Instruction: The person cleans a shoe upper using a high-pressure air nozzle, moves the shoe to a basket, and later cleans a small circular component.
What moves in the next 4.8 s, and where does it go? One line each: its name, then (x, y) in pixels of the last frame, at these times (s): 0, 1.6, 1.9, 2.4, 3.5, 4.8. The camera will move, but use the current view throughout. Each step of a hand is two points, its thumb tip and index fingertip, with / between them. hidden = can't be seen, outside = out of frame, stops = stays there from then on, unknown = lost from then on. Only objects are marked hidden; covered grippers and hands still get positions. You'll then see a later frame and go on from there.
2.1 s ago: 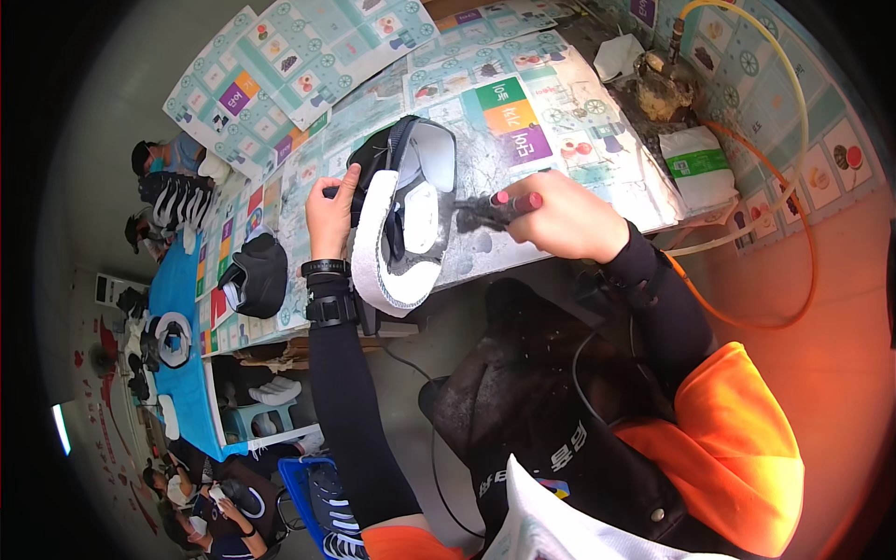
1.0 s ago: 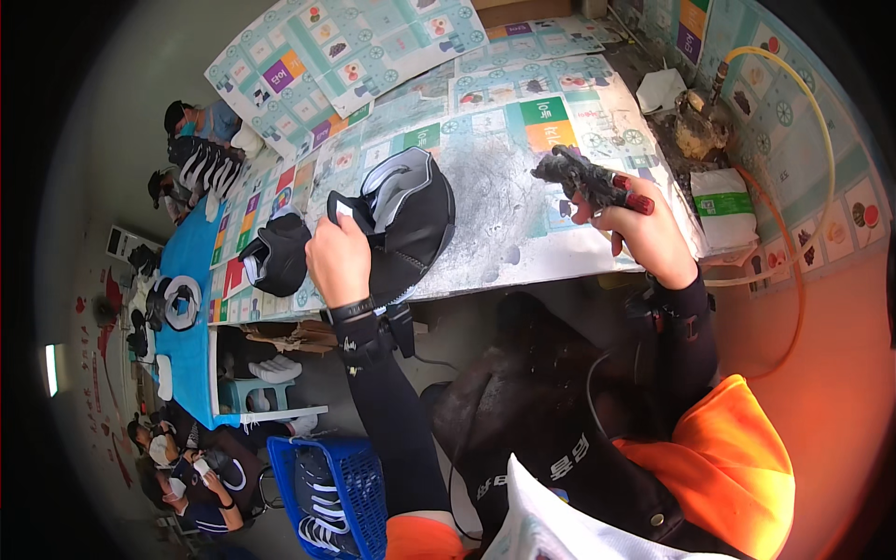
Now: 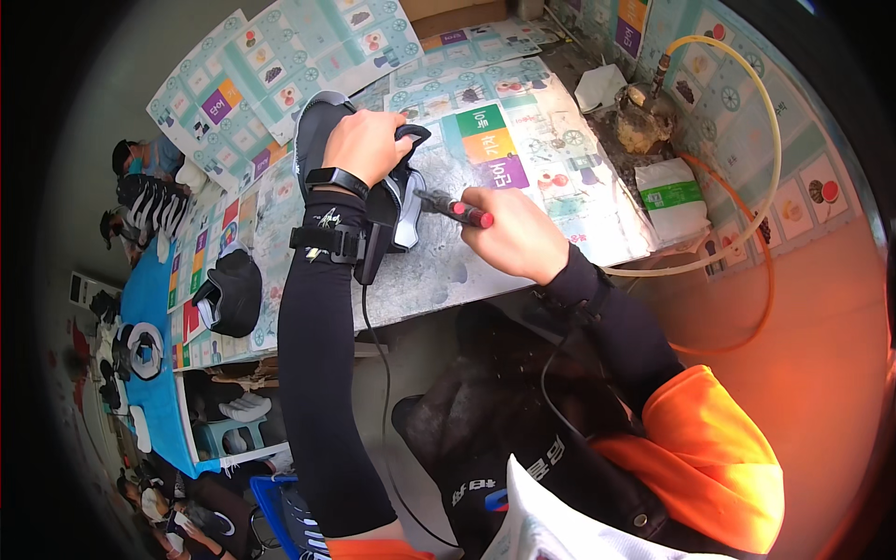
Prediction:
black shoe upper with white lining: (361, 175) (297, 224) (275, 215) (345, 195) (341, 218) (352, 288)
black spray gun with red knobs: (454, 209) (441, 249) (451, 238) (491, 206) (458, 253) (574, 199)
left hand: (406, 137)/(400, 126) (360, 227)/(363, 188) (300, 192)/(292, 173) (393, 230)/(375, 209) (389, 261)/(372, 244) (291, 353)/(274, 327)
right hand: (474, 229)/(476, 226) (474, 258)/(475, 256) (477, 256)/(475, 247) (514, 222)/(511, 215) (491, 264)/(487, 261) (412, 236)/(421, 230)

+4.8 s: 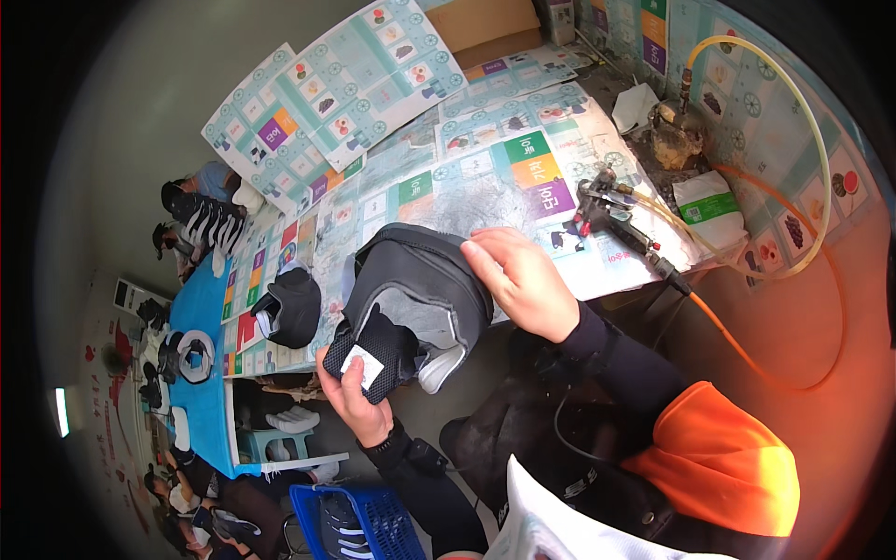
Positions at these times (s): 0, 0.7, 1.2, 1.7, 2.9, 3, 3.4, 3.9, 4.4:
black shoe upper with white lining: (410, 305) (407, 326) (410, 331) (429, 329) (441, 245) (442, 245) (442, 245) (415, 228) (422, 242)
black spray gun with red knobs: (609, 214) (609, 214) (609, 214) (609, 214) (572, 271) (583, 253) (580, 281) (595, 270) (588, 287)
left hand: (349, 364)/(335, 340) (349, 383)/(331, 359) (347, 389)/(332, 364) (335, 374)/(330, 347) (384, 221)/(394, 232) (385, 222)/(393, 233) (385, 220)/(395, 233) (348, 199)/(356, 193) (376, 211)/(374, 217)
right hand: (465, 257)/(473, 253) (469, 308)/(469, 268) (482, 321)/(464, 273) (496, 237)/(502, 230) (581, 303)/(571, 290) (588, 291)/(581, 278) (593, 310)/(585, 300) (603, 309)/(591, 293) (599, 318)/(594, 305)

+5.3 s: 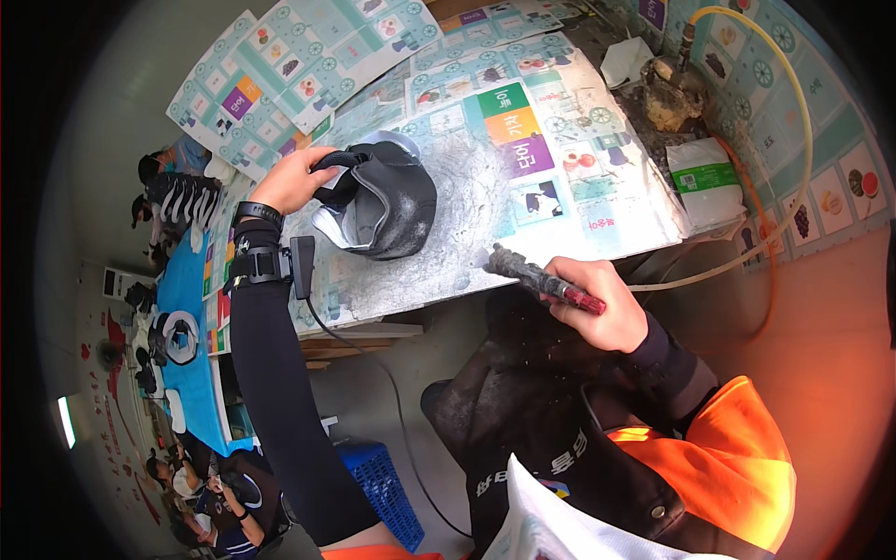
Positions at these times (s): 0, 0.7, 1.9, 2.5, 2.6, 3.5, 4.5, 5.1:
black shoe upper with white lining: (378, 199) (380, 220) (444, 270) (370, 413) (361, 417) hidden (369, 416) (369, 416)
black spray gun with red knobs: (543, 280) (533, 265) (642, 116) (616, 147) stops
left hand: (332, 172)/(340, 160) (341, 187)/(354, 173) (319, 308)/(326, 301) (329, 454)/(336, 450) (327, 458)/(335, 454) unknown
right hand: (563, 311)/(554, 293) (554, 296)/(542, 281) (652, 122)/(651, 80) (528, 221)/(505, 205) (526, 224)/(504, 208) (530, 228)/(513, 222) (531, 214)/(519, 215) (555, 194)/(551, 174)

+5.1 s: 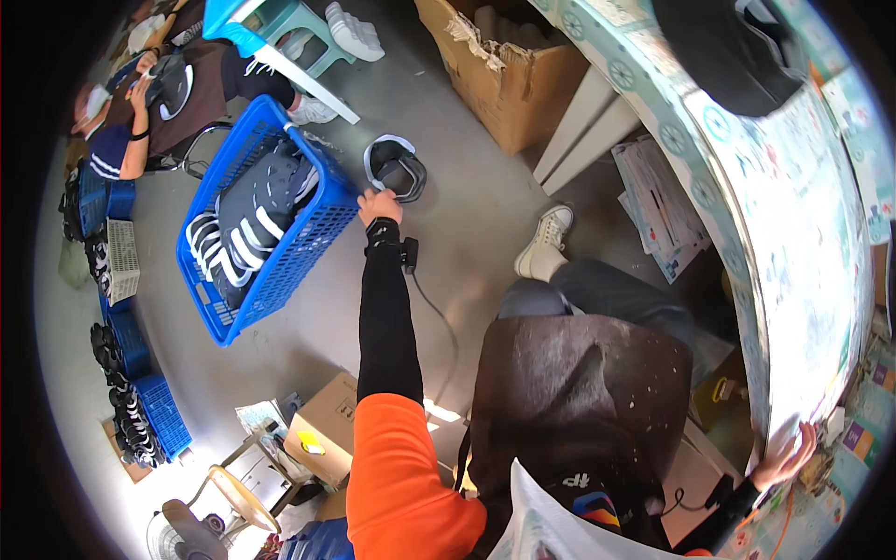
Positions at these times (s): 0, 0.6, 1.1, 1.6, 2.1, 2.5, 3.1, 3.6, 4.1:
black shoe upper with white lining: (395, 168) (398, 164) (315, 25) outside outside stops
black shoe upper with white lining: (731, 50) (731, 50) (731, 50) (731, 50) (731, 50) (734, 37) (570, 447) (575, 381) (598, 382)
left hand: (394, 204)/(391, 199) (393, 179)/(391, 177) (256, 23)/(261, 30) outside outside (747, 76)/(763, 51) (562, 508)/(589, 468) (574, 441)/(577, 391) (569, 446)/(580, 415)

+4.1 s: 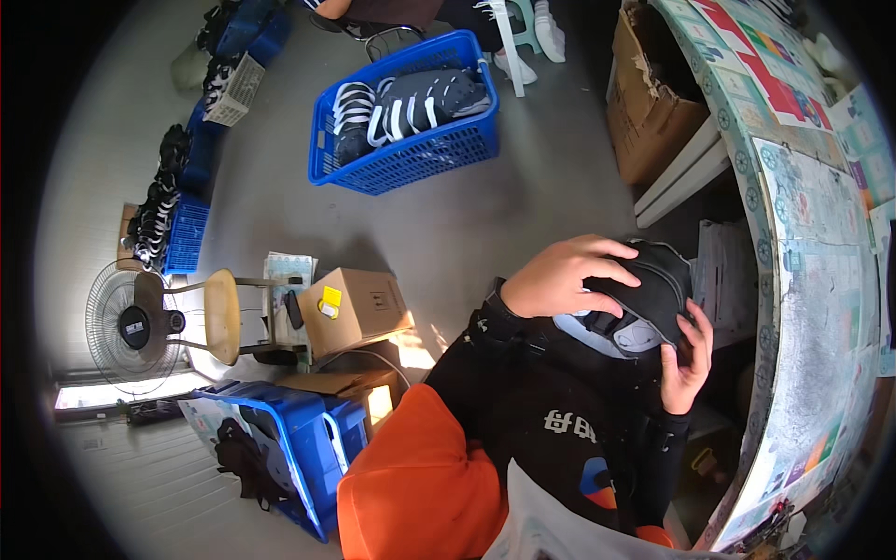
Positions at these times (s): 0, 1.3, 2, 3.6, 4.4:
black shoe upper with white lining: (633, 298) (602, 292) (595, 289) hidden (604, 291)
left hand: (607, 311)/(626, 277) (594, 288)/(601, 270) (371, 207)/(403, 155) (418, 197)/(442, 169) (605, 299)/(609, 270)
right hand: (661, 341)/(676, 317) (657, 310)/(660, 307) (652, 304)/(658, 300) unknown

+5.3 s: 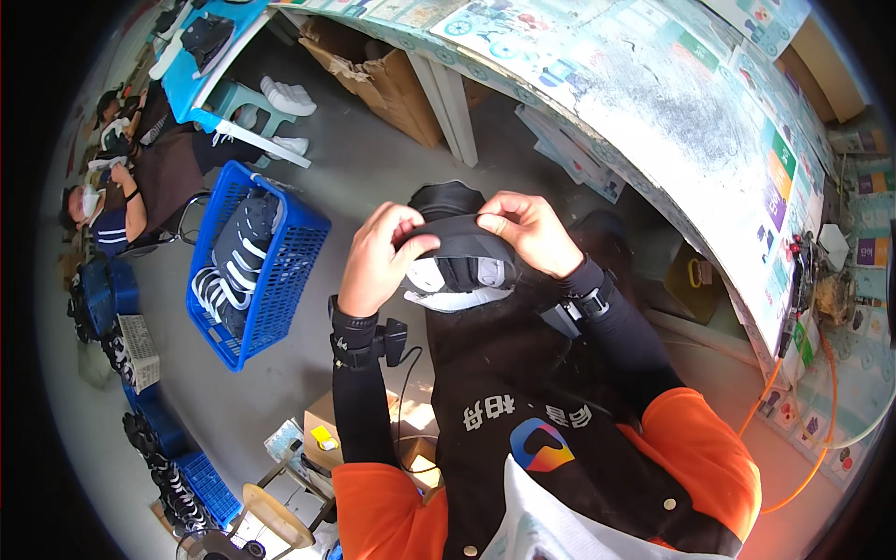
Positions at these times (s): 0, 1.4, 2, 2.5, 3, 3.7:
black shoe upper with white lining: (455, 249) (492, 250) (479, 35) (291, 242) (300, 202) (286, 66)
black spray gun with red knobs: (804, 273) (804, 273) (804, 273) (804, 273) (804, 273) (826, 259)
left hand: (430, 239)/(415, 229) (350, 161)/(380, 140) (351, 73)/(371, 58) (230, 279)/(232, 269) (236, 232)/(237, 225) (223, 35)/(228, 52)
right hand: (481, 223)/(481, 226) (561, 157)/(569, 133) (564, 168)/(548, 187) (774, 265)/(783, 261) (789, 314)/(810, 291) (802, 310)/(802, 295)

